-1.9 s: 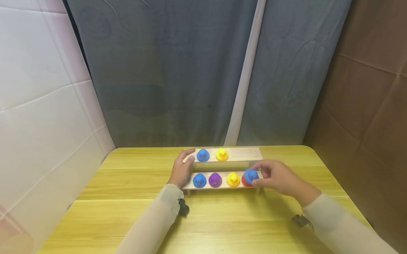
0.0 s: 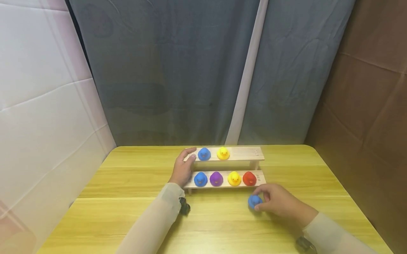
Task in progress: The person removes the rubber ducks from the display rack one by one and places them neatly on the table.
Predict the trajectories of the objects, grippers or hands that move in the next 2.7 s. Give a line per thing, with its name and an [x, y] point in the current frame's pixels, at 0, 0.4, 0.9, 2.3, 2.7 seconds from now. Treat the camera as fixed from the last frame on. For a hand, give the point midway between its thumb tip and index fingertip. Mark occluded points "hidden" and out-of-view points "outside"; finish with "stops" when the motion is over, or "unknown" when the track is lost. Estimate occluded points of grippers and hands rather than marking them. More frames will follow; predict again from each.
right hand: [245, 202] [243, 202] [243, 203] [235, 169] [225, 161]

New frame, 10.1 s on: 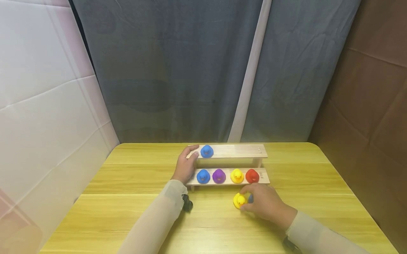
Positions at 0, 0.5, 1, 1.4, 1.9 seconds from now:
right hand: [231, 200] [233, 190] [239, 177] [248, 154] [251, 146]

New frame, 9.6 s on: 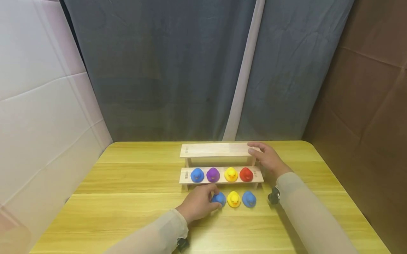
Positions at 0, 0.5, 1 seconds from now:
left hand: [211, 200] [211, 194] [197, 178]

